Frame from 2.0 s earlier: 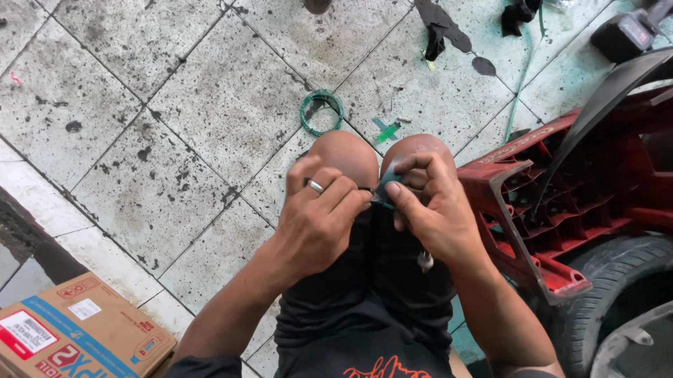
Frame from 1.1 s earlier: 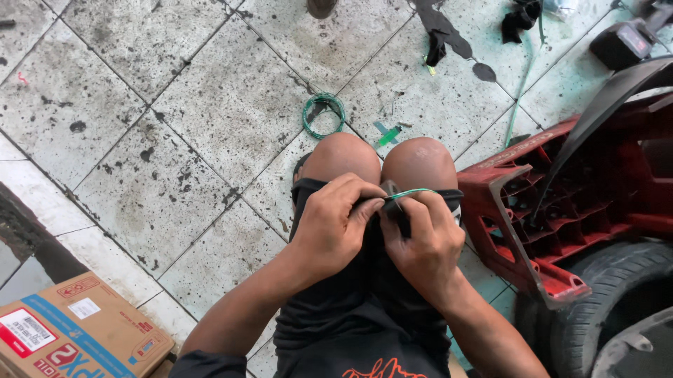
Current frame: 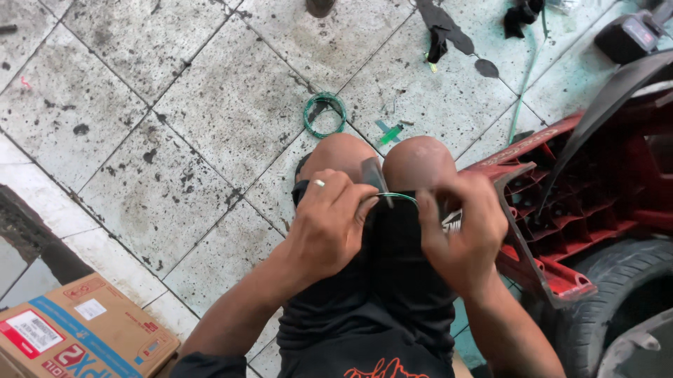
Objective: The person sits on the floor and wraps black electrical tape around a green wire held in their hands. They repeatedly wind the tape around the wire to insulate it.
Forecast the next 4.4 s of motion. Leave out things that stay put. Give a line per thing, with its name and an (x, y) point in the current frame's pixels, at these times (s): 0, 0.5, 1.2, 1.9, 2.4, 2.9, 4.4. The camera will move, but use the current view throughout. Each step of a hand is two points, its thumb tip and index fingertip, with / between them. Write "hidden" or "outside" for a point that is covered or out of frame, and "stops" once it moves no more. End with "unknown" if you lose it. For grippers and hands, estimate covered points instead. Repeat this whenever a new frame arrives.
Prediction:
black electrical tape roll: (374, 181) (441, 210) (391, 193) (396, 196) (402, 205) (442, 191) (437, 197)
green wire with bulb socket: (383, 195) (396, 207) (409, 220) (396, 202) (396, 191) (410, 219) (399, 211)
left hand: (373, 192)/(375, 190) (389, 204)/(388, 209) (399, 222)/(404, 212) (387, 206)/(386, 203) (381, 188)/(387, 197) (402, 227)/(405, 219) (389, 214)/(390, 212)
right hand: (421, 190)/(433, 186) (497, 210)/(451, 204) (414, 179)/(399, 198) (394, 210)/(418, 197) (405, 211)/(429, 201) (449, 237)/(474, 175) (475, 214)/(476, 187)

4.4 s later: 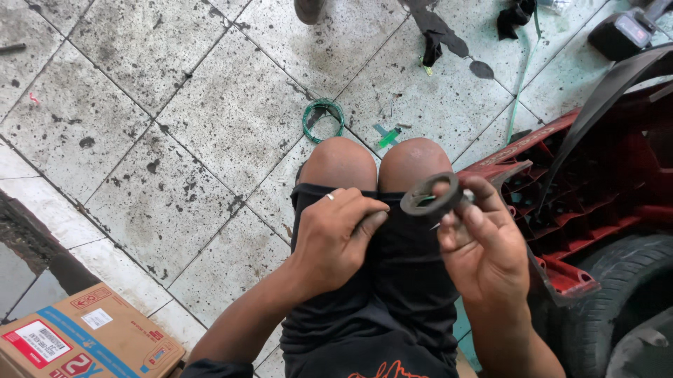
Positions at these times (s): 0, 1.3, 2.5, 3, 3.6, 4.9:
black electrical tape roll: (431, 195) (402, 226) (420, 193) (380, 206) (427, 262) (391, 216)
green wire with bulb socket: (393, 210) (391, 208) (412, 225) (400, 213) (407, 228) (402, 229)
left hand: (383, 213)/(385, 211) (380, 211)/(382, 214) (396, 230)/(404, 225) (391, 217)/(395, 213) (395, 226)/(397, 231) (390, 228)/(393, 224)
right hand: (469, 211)/(469, 184) (377, 257)/(415, 212) (414, 203)/(442, 174) (425, 240)/(443, 223) (437, 273)/(457, 243) (417, 234)/(413, 222)

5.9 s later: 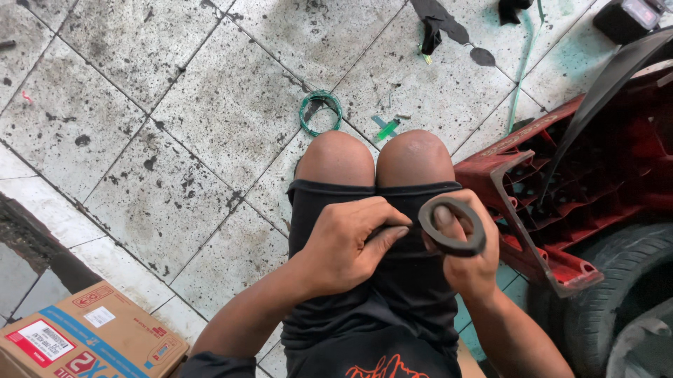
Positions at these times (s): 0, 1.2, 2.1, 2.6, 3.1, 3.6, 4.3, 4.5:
black electrical tape roll: (452, 226) (403, 250) (406, 237) (446, 218) (421, 199) (401, 213) (438, 230) (429, 210)
green wire with bulb socket: (410, 227) (400, 228) (403, 221) (410, 227) (386, 216) (397, 222) (400, 238) (396, 234)
left hand: (406, 226)/(412, 228) (387, 223)/(397, 225) (389, 225)/(398, 219) (401, 233)/(414, 227) (375, 218)/(393, 202) (391, 224)/(391, 217) (395, 231)/(400, 235) (394, 236)/(399, 229)
right hand: (445, 205)/(426, 213) (425, 237)/(411, 238) (416, 224)/(419, 211) (441, 199)/(435, 215) (418, 220)/(422, 182) (413, 233)/(427, 185) (439, 210)/(426, 216) (423, 194)/(417, 214)

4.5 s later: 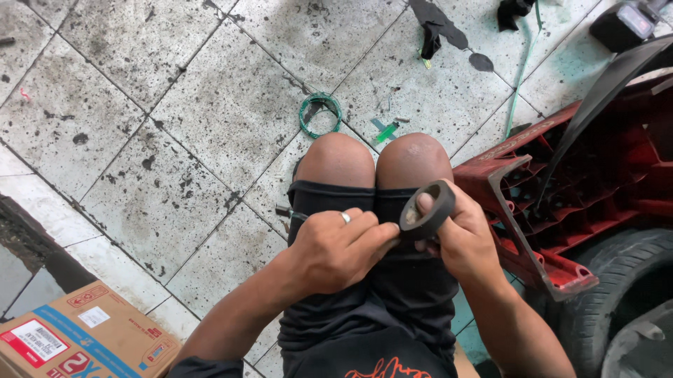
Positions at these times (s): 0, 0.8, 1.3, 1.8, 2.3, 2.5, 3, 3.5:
black electrical tape roll: (427, 210) (398, 210) (401, 236) (404, 264) (389, 193) (403, 199) (414, 260) hidden
green wire with bulb socket: (394, 233) (397, 223) (407, 222) (406, 227) (402, 226) (398, 219) (400, 227) (396, 219)
left hand: (393, 235)/(397, 229) (392, 221)/(396, 219) (400, 226)/(407, 220) (401, 238)/(415, 236) (374, 184)/(374, 163) (398, 231)/(401, 195) (407, 230)/(415, 190) (401, 218)/(411, 199)
right hand: (421, 195)/(415, 215) (412, 226)/(402, 219) (420, 225)/(411, 225) (416, 233)/(409, 224) (411, 226)/(408, 218) (416, 227)/(412, 215) (420, 230)/(418, 215) (408, 248)/(398, 240)

